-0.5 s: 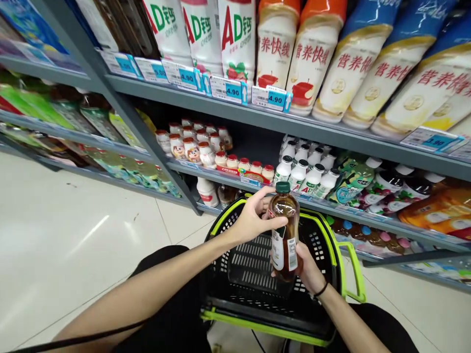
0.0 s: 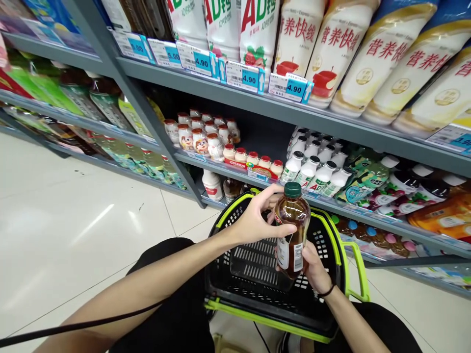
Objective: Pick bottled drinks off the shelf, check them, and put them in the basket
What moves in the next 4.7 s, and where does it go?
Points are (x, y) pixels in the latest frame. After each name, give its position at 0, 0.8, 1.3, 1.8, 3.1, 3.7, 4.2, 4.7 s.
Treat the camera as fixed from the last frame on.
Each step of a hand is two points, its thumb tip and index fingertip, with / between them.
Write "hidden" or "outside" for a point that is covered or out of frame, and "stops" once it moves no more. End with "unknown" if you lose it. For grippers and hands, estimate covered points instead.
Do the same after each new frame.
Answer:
amber drink bottle with green cap: (291, 231) (292, 220) (287, 223) (292, 224) (303, 226) (303, 234) (303, 234) (290, 215)
left hand: (298, 231)/(292, 198) (301, 230)/(293, 195) (296, 224)/(297, 190) (298, 257)/(303, 203) (300, 226)/(290, 187) (301, 243)/(298, 185) (300, 245)/(297, 189) (277, 183)/(277, 178)
right hand: (300, 248)/(283, 238) (282, 250)/(300, 229) (276, 259)/(285, 232) (286, 245)/(306, 230) (317, 264)/(282, 249) (321, 252)/(281, 260) (321, 254)/(282, 265) (313, 236)/(287, 240)

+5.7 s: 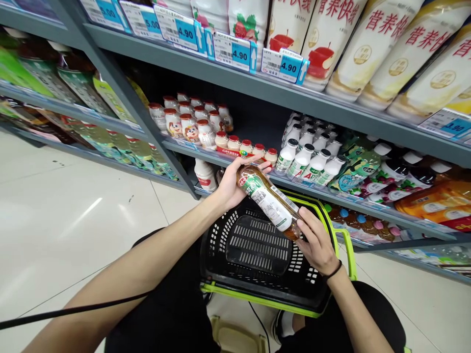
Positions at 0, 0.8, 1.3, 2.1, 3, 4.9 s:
amber drink bottle with green cap: (270, 201) (272, 199) (275, 199) (268, 201) (280, 205) (247, 220)
left hand: (252, 158)/(262, 155) (250, 157)/(261, 158) (253, 162)/(264, 158) (245, 152)/(260, 158) (249, 157)/(268, 167) (251, 210)/(248, 204)
right hand: (296, 235)/(299, 223) (304, 220)/(278, 226) (299, 219)/(278, 236) (295, 228)/(289, 217) (310, 233)/(313, 231) (288, 256)/(288, 245)

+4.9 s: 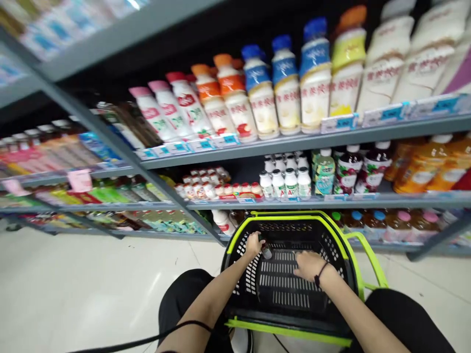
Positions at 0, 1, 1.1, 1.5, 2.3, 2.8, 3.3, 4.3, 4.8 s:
amber drink bottle with green cap: hidden (132, 126) (137, 127) (119, 119) (264, 231) (266, 235) (272, 227) stops
left hand: (265, 239)/(262, 234) (123, 114)/(90, 98) (129, 114)/(95, 100) (129, 116)/(81, 101) (261, 210)/(256, 199) (258, 225)/(255, 207) (257, 234)/(255, 205) (263, 238)/(258, 210) (264, 238)/(258, 205)

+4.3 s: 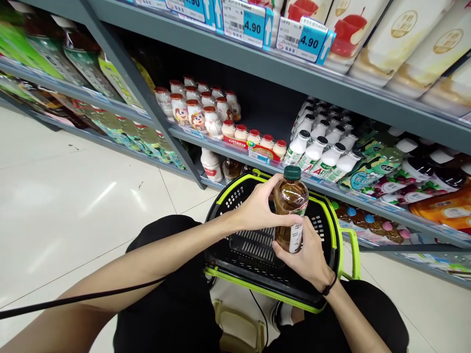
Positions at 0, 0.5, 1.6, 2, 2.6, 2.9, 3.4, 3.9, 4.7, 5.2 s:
amber drink bottle with green cap: (290, 211) (291, 210) (289, 211) (289, 211) (289, 211) (289, 212) (287, 214) (287, 214) (287, 213) (289, 232)
left hand: (300, 226)/(296, 185) (299, 225)/(299, 179) (293, 227)/(299, 187) (293, 226)/(297, 188) (294, 225)/(297, 189) (297, 227)/(297, 188) (295, 227)/(297, 190) (295, 226)/(295, 189) (295, 225)/(292, 195) (298, 209)/(295, 187)
right hand: (277, 240)/(288, 228) (277, 243)/(285, 224) (276, 238)/(286, 222) (275, 240)/(285, 222) (275, 239)/(286, 226) (275, 240)/(285, 226) (274, 244)/(286, 232) (272, 244)/(284, 231) (272, 245)/(282, 231) (289, 269)/(272, 241)

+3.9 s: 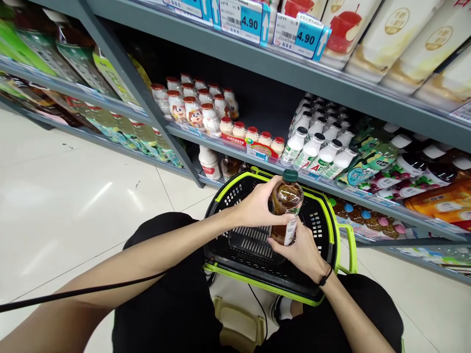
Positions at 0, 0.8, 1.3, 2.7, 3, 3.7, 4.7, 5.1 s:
amber drink bottle with green cap: (286, 209) (284, 209) (286, 227) (276, 193) (271, 196) (273, 195) (268, 217) (265, 212)
left hand: (293, 220)/(292, 184) (293, 219)/(290, 190) (295, 203)/(292, 182) (246, 136)/(272, 155) (230, 134)/(270, 146) (234, 137)/(273, 147) (272, 220)/(268, 207) (268, 210)/(265, 204)
right hand: (271, 238)/(282, 225) (271, 239)/(281, 226) (287, 260)/(270, 235) (285, 226)/(307, 202) (295, 224)/(308, 214) (297, 213)/(271, 230) (277, 238)/(283, 234) (287, 238)/(284, 232)

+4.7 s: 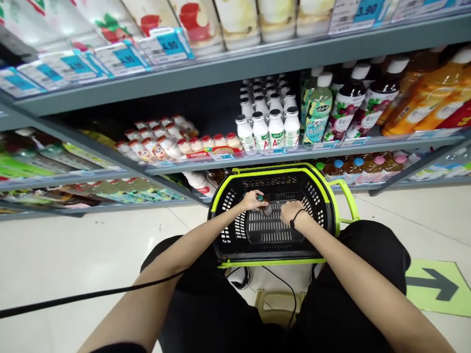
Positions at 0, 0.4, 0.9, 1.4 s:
left hand: (269, 205)/(264, 196) (266, 199)/(263, 195) (265, 201)/(264, 193) (230, 163)/(237, 159)
right hand: (276, 219)/(282, 213) (285, 215)/(282, 211) (270, 217)/(274, 211) (274, 219)/(274, 216)

